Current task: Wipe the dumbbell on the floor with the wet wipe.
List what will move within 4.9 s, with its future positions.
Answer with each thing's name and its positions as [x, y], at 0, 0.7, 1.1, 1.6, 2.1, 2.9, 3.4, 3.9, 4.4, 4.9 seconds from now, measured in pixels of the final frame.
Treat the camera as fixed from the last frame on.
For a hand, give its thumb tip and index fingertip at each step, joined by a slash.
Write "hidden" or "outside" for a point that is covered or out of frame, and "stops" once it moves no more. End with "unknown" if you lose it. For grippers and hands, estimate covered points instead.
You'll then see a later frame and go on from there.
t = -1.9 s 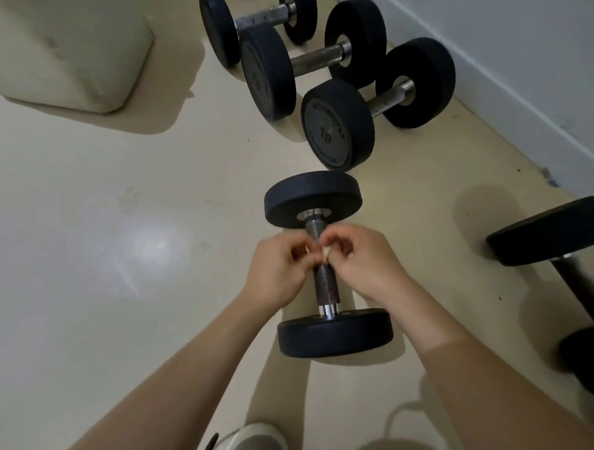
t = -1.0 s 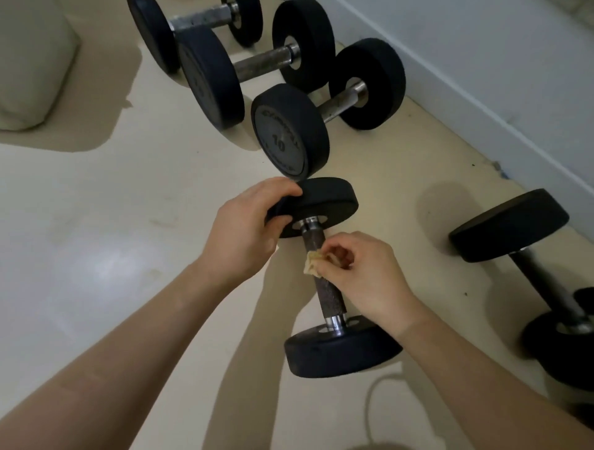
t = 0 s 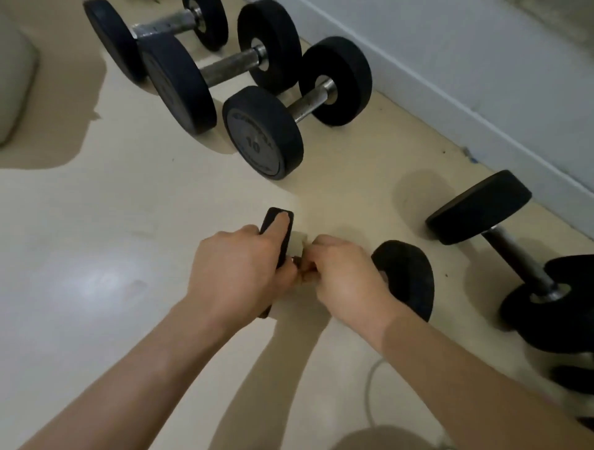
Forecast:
stained yellowish wet wipe: [301, 252] [324, 231] [319, 222] [371, 219] [362, 216] [347, 211] [330, 227] [325, 243] [337, 261] [349, 280]
black dumbbell with dark handle: [329, 271] [330, 251] [334, 243] [331, 236] [329, 235] [328, 231] [327, 236] [329, 257] [328, 268] [324, 254]
left hand: [289, 259]/[279, 230] [287, 196]/[280, 191] [293, 227]/[285, 191] [304, 205]/[293, 175] [302, 201]/[296, 173] [299, 189]/[302, 163] [290, 186]/[300, 178] [282, 232]/[297, 220] [288, 231]/[289, 212] [297, 248]/[298, 198]
right hand: [316, 270]/[302, 269] [315, 270]/[299, 252] [299, 247]/[290, 249] [352, 238]/[346, 232] [336, 245]/[334, 221] [338, 211]/[347, 192] [337, 239]/[325, 231] [331, 267]/[325, 258] [377, 291]/[373, 285] [377, 294]/[367, 294]

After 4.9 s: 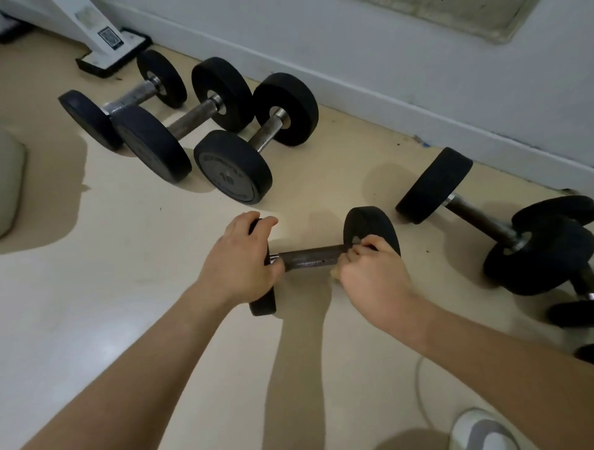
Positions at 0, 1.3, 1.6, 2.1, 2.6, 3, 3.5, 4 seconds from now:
stained yellowish wet wipe: [336, 272] [379, 235] [368, 279] [390, 252] [422, 283] [418, 212] [299, 138] [277, 129]
black dumbbell with dark handle: [314, 257] [361, 273] [370, 274] [375, 282] [431, 306] [358, 285] stops
left hand: [282, 255]/[273, 212] [362, 335]/[367, 295] [375, 338]/[383, 297] [383, 350]/[403, 315] [462, 381]/[480, 361] [417, 248]/[397, 233] [290, 126]/[287, 128] [230, 175]/[250, 134]
right hand: [363, 278]/[355, 280] [382, 232]/[383, 223] [370, 273]/[367, 268] [400, 256]/[391, 245] [434, 287]/[418, 280] [428, 205]/[414, 197] [336, 119]/[317, 125] [288, 119]/[284, 105]

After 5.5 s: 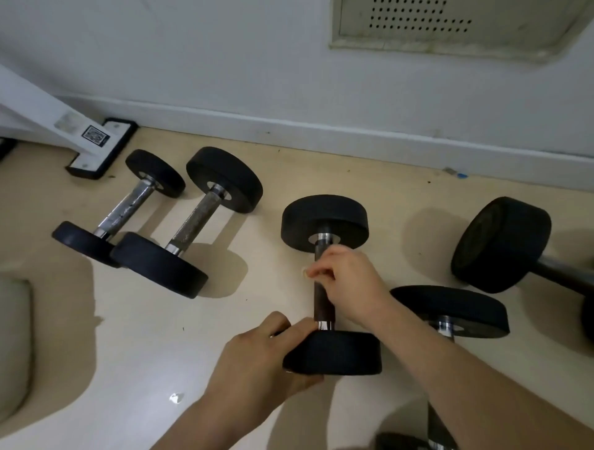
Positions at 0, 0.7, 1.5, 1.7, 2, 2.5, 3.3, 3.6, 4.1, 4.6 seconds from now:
stained yellowish wet wipe: [308, 272] [257, 279] [274, 251] [262, 280] [263, 310] [275, 280] [281, 279] [290, 271] [300, 278] [294, 261]
black dumbbell marked 10: [324, 283] [263, 288] [267, 289] [268, 289] [271, 287] [276, 288] stops
left hand: [321, 384]/[320, 333] [226, 313]/[236, 305] [236, 320]/[247, 316] [242, 322]/[249, 317] [250, 321]/[251, 314] [284, 282]/[281, 269] [264, 267]/[260, 273] [289, 280]/[275, 280] [292, 280]/[293, 284] [296, 254]/[294, 250]
right hand: [313, 275]/[304, 270] [261, 278]/[275, 282] [268, 271]/[259, 275] [270, 282]/[260, 286] [274, 309]/[260, 313] [280, 287]/[271, 277] [310, 266]/[304, 277] [293, 275]/[297, 268] [300, 273]/[304, 251] [301, 262]/[294, 257]

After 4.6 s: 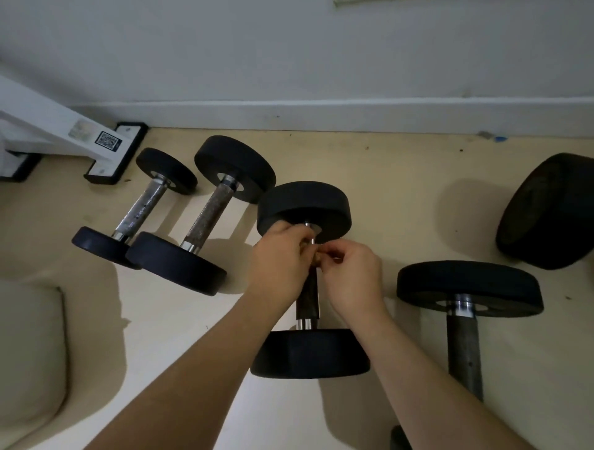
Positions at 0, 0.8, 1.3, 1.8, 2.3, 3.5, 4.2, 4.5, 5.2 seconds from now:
stained yellowish wet wipe: [315, 249] [290, 263] [259, 295] [279, 300] [299, 265] [344, 260] [422, 239] stops
black dumbbell marked 10: [308, 280] [308, 280] [308, 280] [292, 282] [298, 285] [340, 280] [417, 275] [462, 267] [434, 272]
left hand: [315, 241]/[314, 237] [290, 254]/[292, 254] [250, 292]/[243, 293] [271, 328]/[281, 328] [260, 425]/[281, 346] [342, 369]/[340, 326] [447, 407]/[465, 348] [485, 391]/[525, 344] [422, 381]/[439, 346]
right hand: [322, 250]/[313, 245] [289, 265]/[289, 264] [269, 283]/[267, 284] [290, 290]/[278, 290] [298, 260]/[300, 261] [342, 247]/[332, 241] [427, 228]/[410, 227] [467, 295]/[453, 300] [434, 240]/[422, 235]

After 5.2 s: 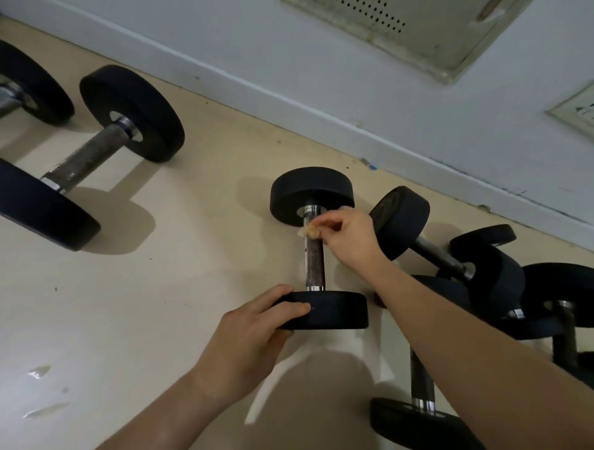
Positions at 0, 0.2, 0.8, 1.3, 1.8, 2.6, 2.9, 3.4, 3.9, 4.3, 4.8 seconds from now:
stained yellowish wet wipe: [309, 230] [314, 285] [327, 238] [294, 277] [280, 258] [234, 216] [203, 238] [196, 208] [167, 231] [138, 244] [131, 275]
black dumbbell marked 10: [314, 251] [314, 251] [319, 252] [285, 254] [302, 255] [314, 249] stops
black dumbbell with shiny handle: [86, 157] [86, 157] [86, 157] [86, 157] [86, 157] [86, 157] [84, 156] [147, 183] [158, 253] [145, 249] [142, 247]
left hand: [288, 336]/[307, 305] [292, 337]/[314, 307] [304, 333]/[324, 303] [254, 339]/[250, 315] [292, 341]/[282, 306] [142, 260]/[159, 213] [54, 209]/[14, 150] [95, 253]/[119, 219] [161, 337]/[161, 299] [129, 380]/[150, 310] [127, 356]/[127, 301]
right hand: [317, 228]/[310, 224] [316, 283]/[311, 278] [331, 242]/[329, 237] [300, 280]/[297, 280] [289, 249]/[283, 246] [242, 210]/[223, 199] [200, 221]/[182, 231] [204, 215]/[197, 196] [184, 231]/[168, 217] [143, 252]/[139, 242] [142, 264]/[136, 262]

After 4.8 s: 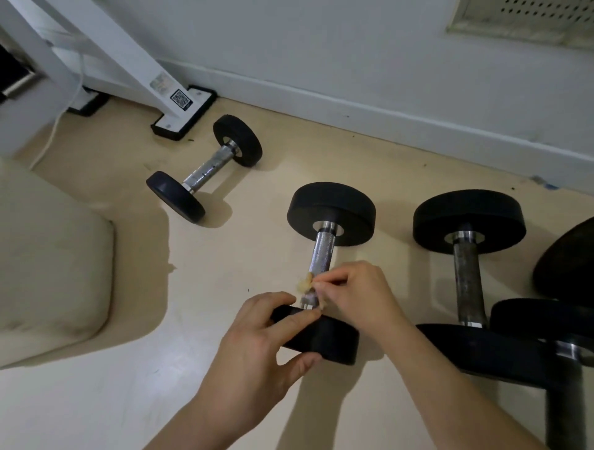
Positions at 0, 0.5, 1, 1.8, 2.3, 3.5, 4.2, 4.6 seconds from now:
stained yellowish wet wipe: [310, 287] [307, 242] [286, 234] [288, 236] [284, 237] [294, 277] [340, 271] [349, 281]
black dumbbell with shiny handle: [319, 264] [299, 266] [282, 263] [267, 257] [271, 259] [304, 262] [348, 275] [348, 275]
left hand: [317, 356]/[317, 309] [266, 340]/[274, 299] [252, 312]/[246, 290] [252, 307]/[221, 265] [257, 309]/[229, 267] [282, 306]/[282, 305] [316, 264]/[322, 271] [351, 284]/[337, 285]
right hand: [318, 278]/[314, 277] [312, 246]/[304, 247] [290, 247]/[281, 243] [290, 243]/[287, 240] [288, 242]/[281, 237] [301, 279]/[291, 281] [377, 266]/[381, 262] [343, 287]/[350, 297]

